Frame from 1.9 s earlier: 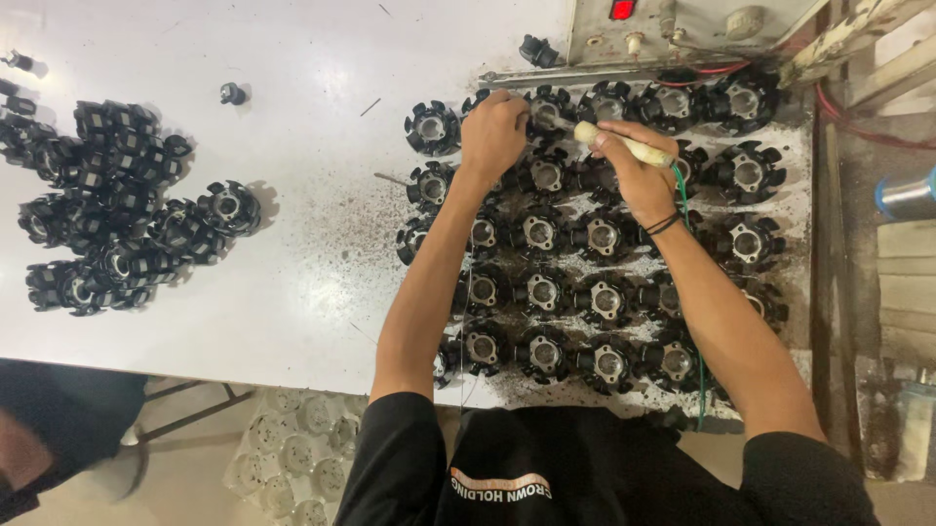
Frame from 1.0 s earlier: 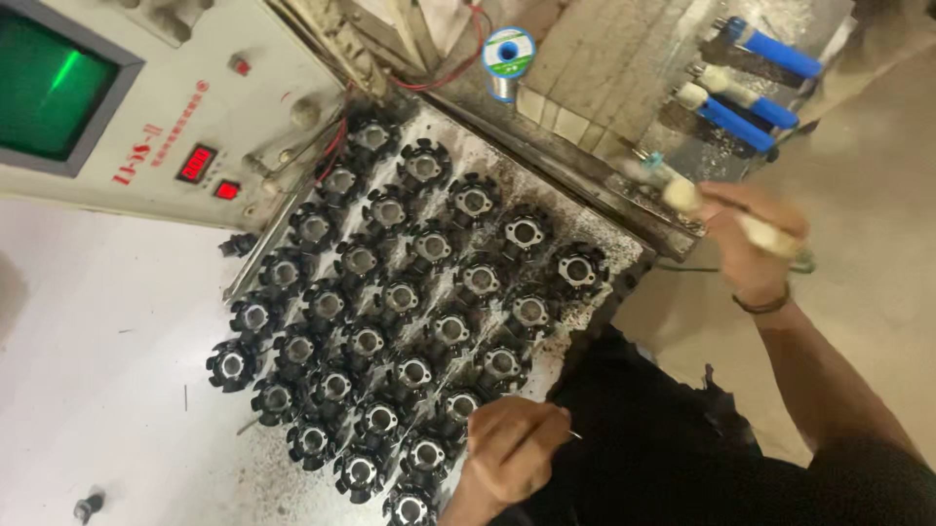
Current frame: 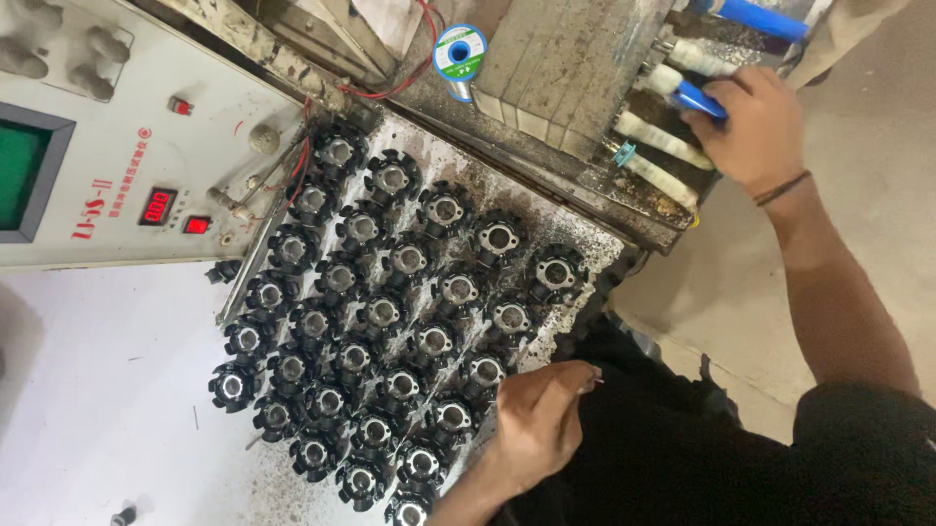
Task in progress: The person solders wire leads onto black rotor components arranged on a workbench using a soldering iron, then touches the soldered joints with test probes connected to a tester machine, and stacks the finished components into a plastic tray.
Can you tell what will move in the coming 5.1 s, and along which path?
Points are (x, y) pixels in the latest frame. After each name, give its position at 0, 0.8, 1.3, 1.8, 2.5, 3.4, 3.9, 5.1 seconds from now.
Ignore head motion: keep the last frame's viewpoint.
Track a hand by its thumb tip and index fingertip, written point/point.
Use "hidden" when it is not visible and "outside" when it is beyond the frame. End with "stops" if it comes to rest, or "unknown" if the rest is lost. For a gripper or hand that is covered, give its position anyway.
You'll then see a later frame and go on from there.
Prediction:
blue-handled soldering iron: (687, 94) (492, 323) (597, 362) (590, 381) (570, 384) (590, 375) (498, 353) (485, 353)
thin solder wire: (597, 380) (525, 387) (491, 391) hidden hidden hidden hidden hidden
left hand: (574, 384)/(584, 374) (531, 326)/(538, 319) (486, 407)/(477, 390) (508, 410)/(498, 398) (507, 417)/(499, 395) (508, 414)/(497, 399) (446, 383)/(438, 360) (465, 383)/(455, 372)
right hand: (700, 114)/(719, 103) (567, 389)/(550, 341) (614, 358)/(608, 347) (612, 380)/(607, 363) (600, 379)/(597, 363) (620, 368)/(608, 351) (538, 341)/(539, 327) (537, 334)/(541, 311)

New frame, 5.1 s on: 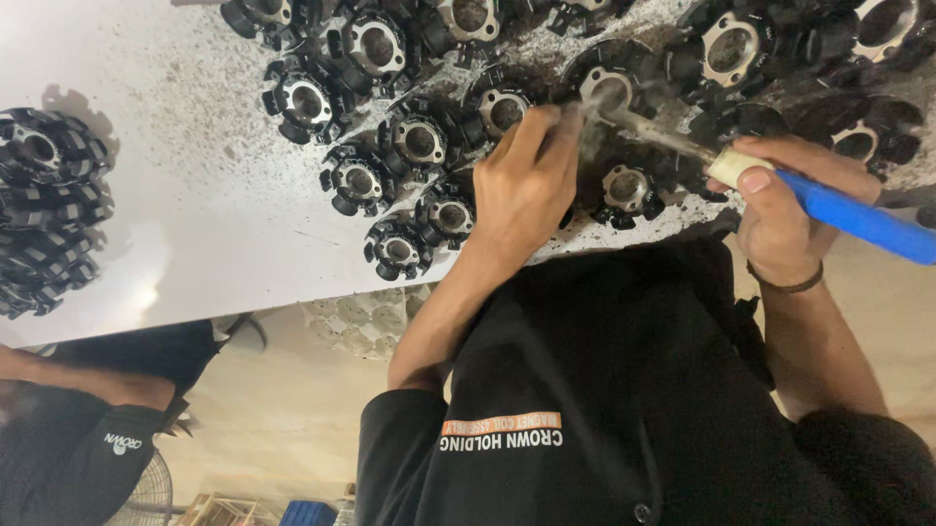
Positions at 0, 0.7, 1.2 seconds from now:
blue-handled soldering iron: (784, 184) (794, 66) (779, 69)
left hand: (567, 141)/(572, 117) (490, 16)/outside (537, 11)/outside
right hand: (765, 179)/(777, 145) (778, 62)/(780, 21) (763, 54)/(787, 21)

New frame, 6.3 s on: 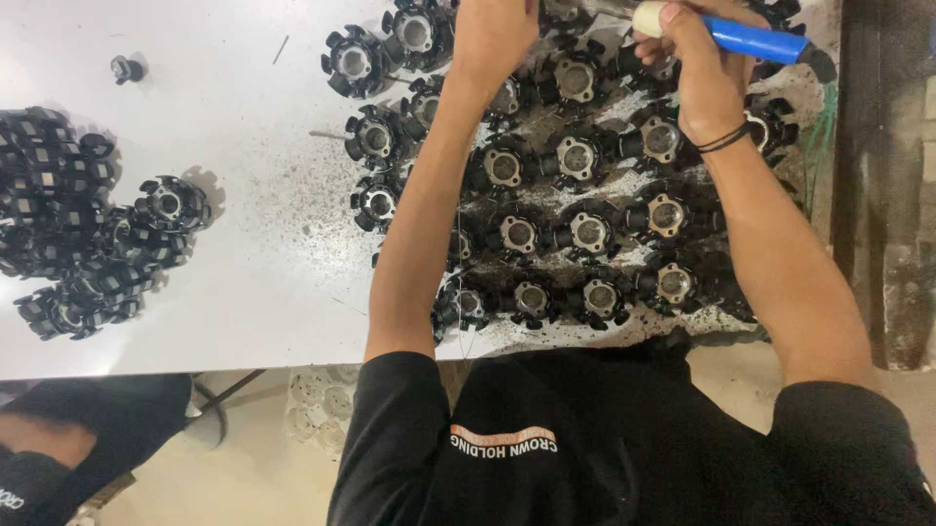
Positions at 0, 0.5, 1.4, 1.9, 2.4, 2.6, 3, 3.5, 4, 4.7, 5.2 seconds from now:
blue-handled soldering iron: (699, 28) (706, 18) (766, 24) (766, 25) (772, 24) (776, 21) (770, 20) (783, 110) stops
thin solder wire: hidden hidden (466, 249) (467, 256) (477, 261) (477, 260) (477, 260) (467, 313) (466, 316) (477, 313) (474, 314)
right hand: (677, 18)/(658, 9) (687, 3)/(667, 17) (752, 1)/outside (753, 1)/outside outside outside outside (770, 90)/(759, 73) (767, 89)/(752, 74) (775, 85)/(758, 72) (777, 86)/(759, 72)

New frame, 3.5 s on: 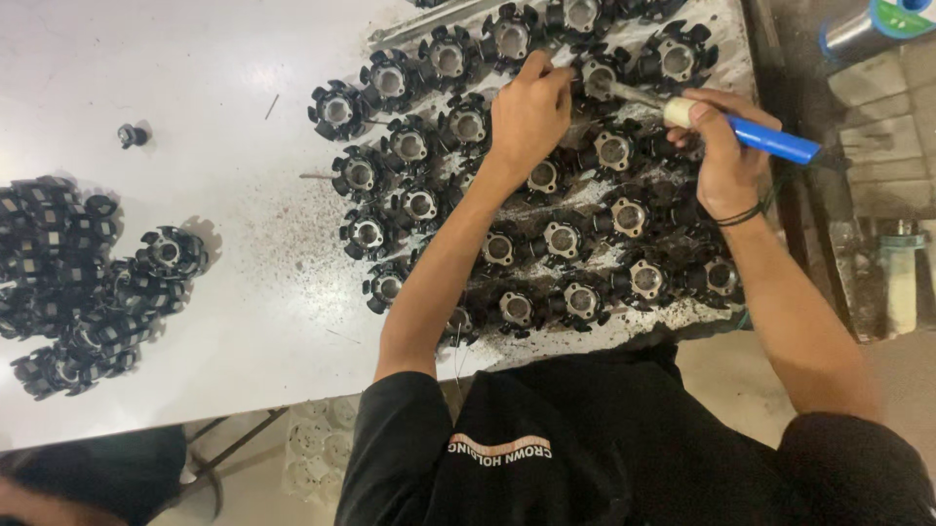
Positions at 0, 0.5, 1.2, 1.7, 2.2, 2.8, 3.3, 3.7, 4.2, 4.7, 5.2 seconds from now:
blue-handled soldering iron: (717, 124) (715, 123) (720, 121) (719, 124) (757, 119) (726, 212) (727, 205) (732, 206) (727, 208) (750, 298) (747, 292)
left hand: (563, 83)/(569, 74) (575, 84)/(576, 80) (572, 81)/(579, 76) (569, 89)/(577, 84) (575, 89)/(574, 82) (578, 165)/(586, 153) (576, 164)/(590, 151) (579, 161)/(587, 155) (581, 155)/(584, 150) (589, 235)/(599, 217) (598, 240)/(605, 227)
right hand: (702, 109)/(691, 96) (699, 108)/(685, 97) (705, 104)/(690, 95) (707, 105)/(691, 95) (742, 105)/(726, 92) (710, 197)/(699, 181) (709, 192)/(693, 178) (712, 194)/(698, 180) (707, 195)/(694, 183) (739, 283)/(723, 268) (735, 277)/(720, 265)

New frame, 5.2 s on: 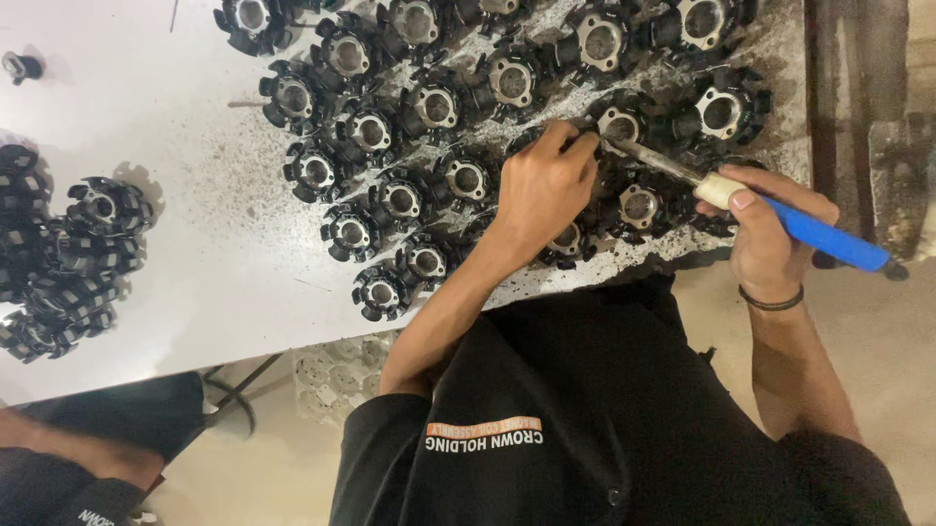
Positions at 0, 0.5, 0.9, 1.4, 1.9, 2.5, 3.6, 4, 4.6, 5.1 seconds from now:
blue-handled soldering iron: (759, 207) (777, 201) (780, 201) (866, 221) (762, 316) (773, 304) (858, 305) (824, 329) (798, 325) (794, 324)
left hand: (588, 154)/(596, 138) (585, 162)/(599, 137) (587, 162)/(598, 139) (583, 154)/(583, 136) (598, 240)/(608, 219) (600, 243)/(613, 218) (602, 241)/(618, 210) (672, 222)/(701, 192) (659, 228)/(679, 213) (651, 229)/(676, 213)
right hand: (747, 191)/(729, 176) (755, 186)/(741, 174) (760, 189)/(747, 177) (840, 210)/(829, 185) (745, 308)/(733, 286) (755, 285)/(737, 275) (828, 293)/(815, 274) (808, 306)/(812, 300) (783, 300)/(781, 296) (782, 303)/(775, 300)

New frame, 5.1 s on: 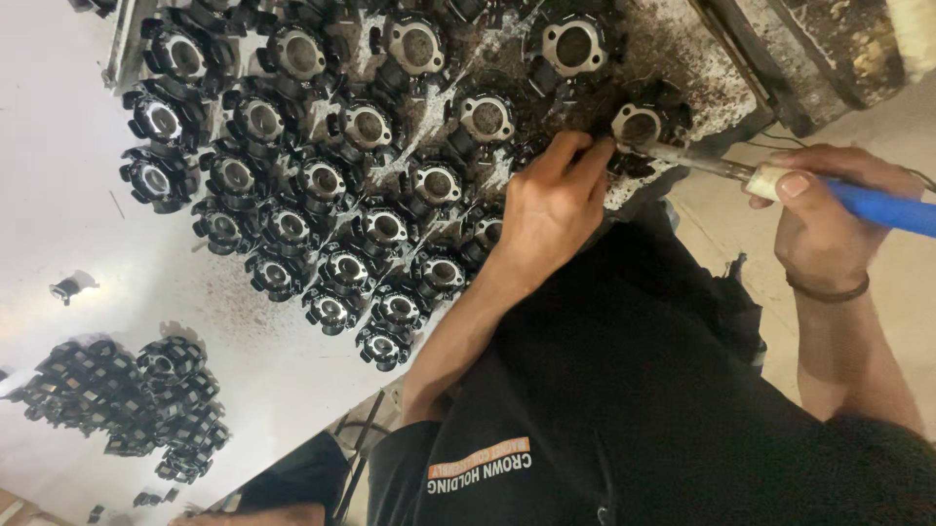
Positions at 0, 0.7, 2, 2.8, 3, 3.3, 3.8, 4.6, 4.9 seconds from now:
blue-handled soldering iron: (816, 191) (840, 192) (761, 124) (778, 111) (833, 61) outside (698, 5) outside outside
left hand: (596, 168)/(610, 142) (609, 162)/(615, 137) (543, 105)/(554, 76) (553, 86)/(556, 65) (504, 104)/(514, 68) outside (475, 19)/outside (475, 12)/outside (478, 8)/outside
right hand: (791, 174)/(785, 172) (825, 185)/(826, 166) (734, 103)/(726, 95) (765, 90)/(770, 78) (799, 39)/(802, 25) outside outside outside outside

